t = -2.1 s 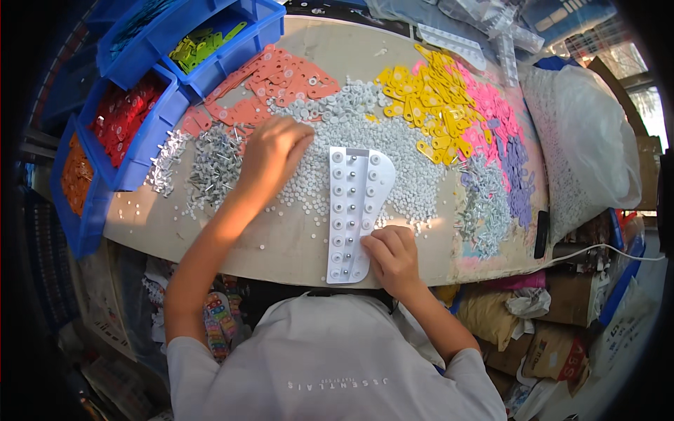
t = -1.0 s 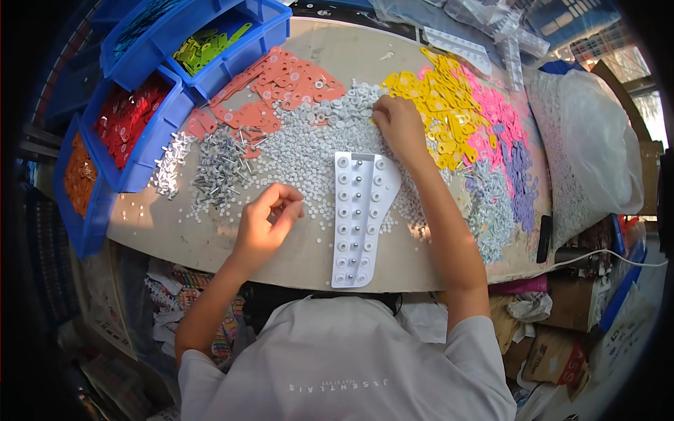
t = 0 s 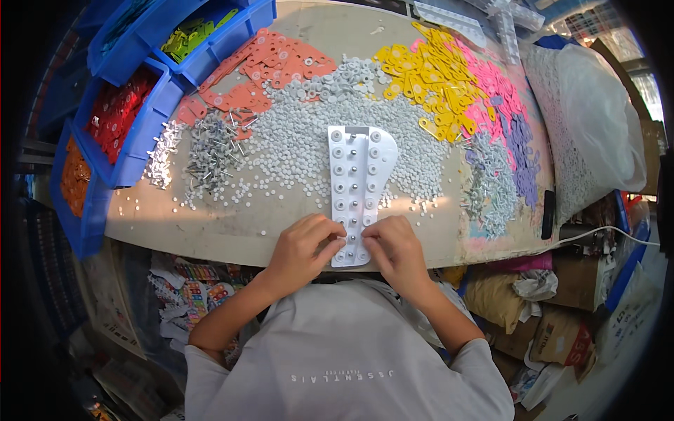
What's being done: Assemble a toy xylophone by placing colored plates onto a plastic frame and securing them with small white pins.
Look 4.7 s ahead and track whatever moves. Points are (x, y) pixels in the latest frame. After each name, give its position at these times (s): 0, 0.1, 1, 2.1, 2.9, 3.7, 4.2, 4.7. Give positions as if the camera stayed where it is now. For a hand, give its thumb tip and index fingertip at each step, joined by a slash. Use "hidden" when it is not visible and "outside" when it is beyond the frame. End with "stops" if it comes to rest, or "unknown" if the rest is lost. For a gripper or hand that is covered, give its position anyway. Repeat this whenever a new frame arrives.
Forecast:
left hand: (343, 246)/(340, 239) (343, 247)/(341, 239) (316, 101)/(321, 91) (339, 267)/(343, 260) (345, 260)/(349, 249) (107, 197)/(107, 196) (76, 185)/(81, 185) (67, 196)/(64, 189)
right hand: (367, 242)/(369, 237) (366, 242)/(370, 237) (404, 122)/(405, 117) (369, 262)/(367, 258) (391, 239)/(395, 237) (130, 140)/(127, 120) (134, 130)/(134, 112) (201, 123)/(192, 127)

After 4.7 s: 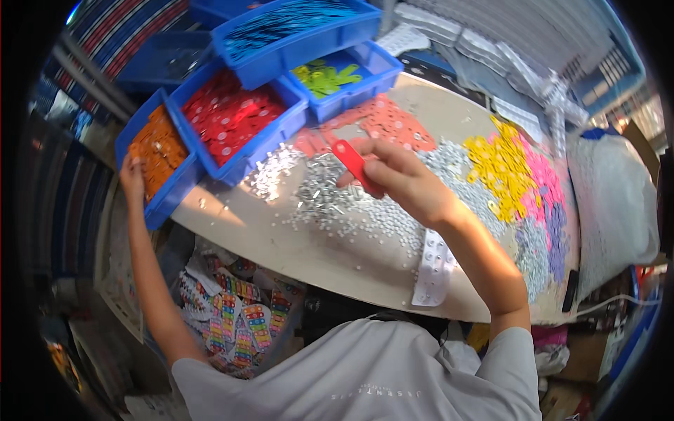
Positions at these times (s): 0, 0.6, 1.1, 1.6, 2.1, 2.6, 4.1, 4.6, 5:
red xylophone plate: (352, 162) (475, 239) (476, 228) (446, 215) stops
orange xylophone plate: (135, 154) (338, 202) (407, 208) (406, 209) (451, 202) stops
green xylophone plate: hidden hidden hidden hidden hidden hidden hidden (361, 71) (466, 192)
left hand: (141, 152)/(139, 143) (323, 203)/(329, 197) (392, 212)/(395, 206) (391, 208)/(392, 207) (433, 198)/(429, 195) (441, 203)/(441, 180) (282, 26)/(281, 32) (274, 27)/(278, 24) (264, 28)/(271, 14)
right hand: (370, 161)/(355, 160) (476, 243)/(468, 233) (467, 236)/(469, 215) (446, 218)/(452, 213) (446, 216)/(462, 195) (443, 219)/(465, 196) (358, 93)/(358, 84) (357, 79)/(359, 70) (469, 182)/(448, 183)

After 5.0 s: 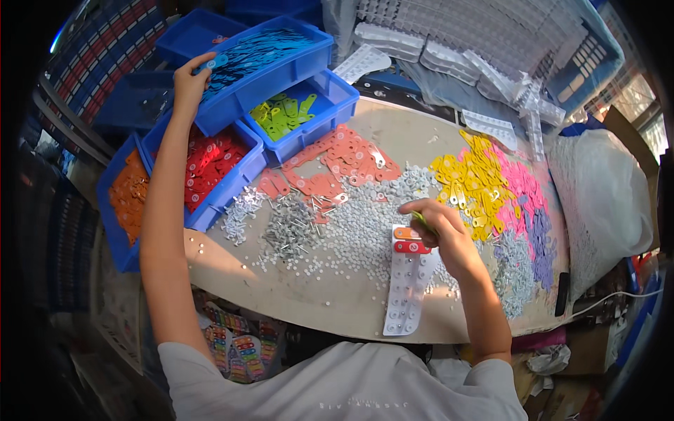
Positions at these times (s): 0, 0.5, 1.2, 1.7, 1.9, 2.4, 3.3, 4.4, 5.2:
green xylophone plate: (421, 220) (437, 261) (412, 271) (404, 271) (411, 270) stops
blue xylophone plate: (212, 63) (359, 233) (376, 256) (407, 255) (417, 253) (417, 258) (412, 257) stops
salmon xylophone plate: hidden hidden hidden hidden hidden hidden hidden (376, 236) (404, 281)
yellow xylophone plate: hidden hidden hidden hidden hidden hidden hidden (472, 240) (401, 297)
left hand: (210, 70)/(216, 55) (342, 234)/(347, 224) (359, 254)/(357, 253) (385, 255)/(382, 250) (398, 255)/(394, 249) (402, 255)/(400, 249) (308, 179)/(311, 176) (365, 236)/(364, 236) (388, 281)/(384, 276)
right hand: (424, 209)/(403, 212) (436, 268)/(436, 254) (410, 274)/(413, 263) (407, 275)/(412, 267) (407, 274)/(424, 253) (404, 272)/(431, 239) (431, 266)/(440, 258) (472, 247)/(477, 247) (403, 298)/(417, 293)

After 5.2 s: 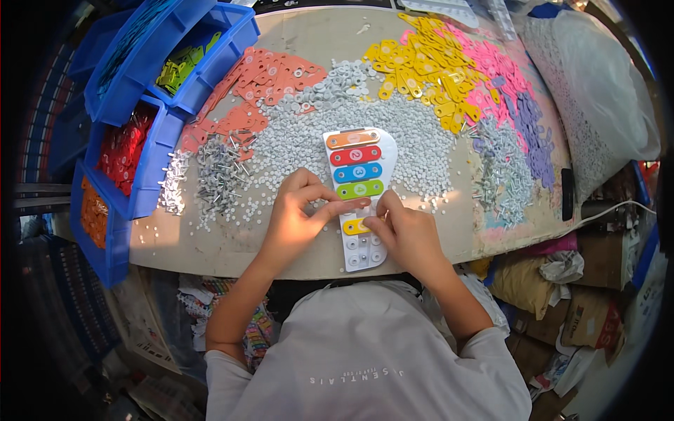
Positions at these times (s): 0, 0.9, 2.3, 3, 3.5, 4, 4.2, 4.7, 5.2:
pink xylophone plate: hidden hidden hidden hidden hidden hidden (373, 211) (361, 244) (360, 240)
left hand: (340, 207)/(335, 202) (309, 228)/(301, 222) (312, 219)/(310, 217) (312, 219)/(311, 217) (310, 219)/(309, 218) (309, 218)/(307, 215) (316, 224)/(314, 215) (346, 243)/(335, 218) (346, 260)/(325, 224)
right hand: (367, 223)/(383, 214) (446, 139)/(450, 142) (411, 49)/(406, 39) (402, 40)/(402, 34) (405, 44)/(405, 37) (423, 91)/(423, 85) (394, 213)/(385, 199) (371, 243)/(379, 233) (466, 190)/(468, 191)

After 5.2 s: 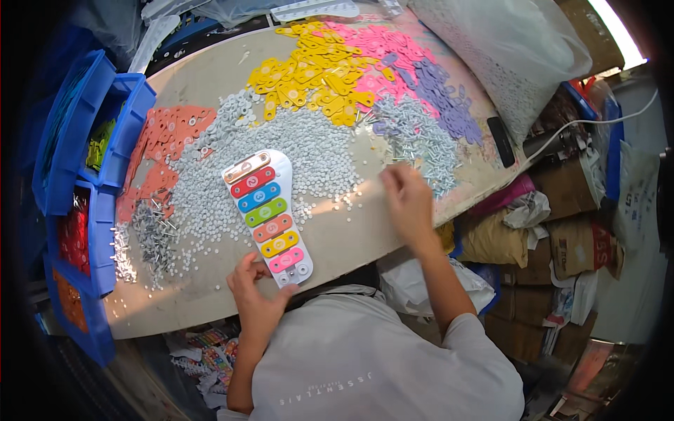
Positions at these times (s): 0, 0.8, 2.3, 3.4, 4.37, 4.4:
purple xylophone plate: hidden (394, 127) (291, 276) stops
left hand: (288, 282)/(255, 253) (295, 288)/(259, 255) (288, 277)/(259, 251) (258, 277)/(250, 265) (123, 258)/(122, 254) (128, 252)/(128, 247)
right hand: (380, 178)/(383, 178) (395, 135)/(394, 124) (305, 270)/(306, 264) (417, 148)/(422, 148) (316, 172)/(319, 177) (308, 166)/(312, 171)

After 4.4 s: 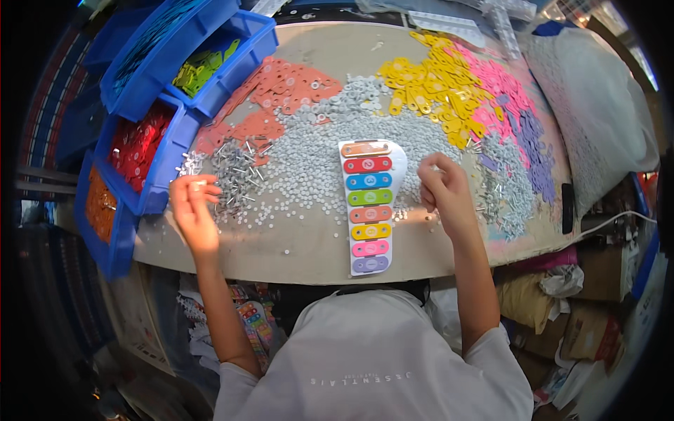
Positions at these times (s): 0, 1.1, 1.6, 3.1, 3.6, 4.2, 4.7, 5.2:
left hand: (198, 182)/(200, 177) (354, 148)/(342, 155) (359, 147)/(345, 154) (210, 156)/(207, 156) (342, 180)/(344, 179) (351, 161)/(348, 156) (362, 162)/(347, 161) (317, 143)/(307, 138)
right hand: (421, 171)/(421, 176) (388, 143)/(392, 157) (383, 147)/(406, 159) (515, 176)/(514, 168) (399, 178)/(401, 160) (394, 160)/(402, 147) (387, 161)/(396, 151) (408, 160)/(414, 152)

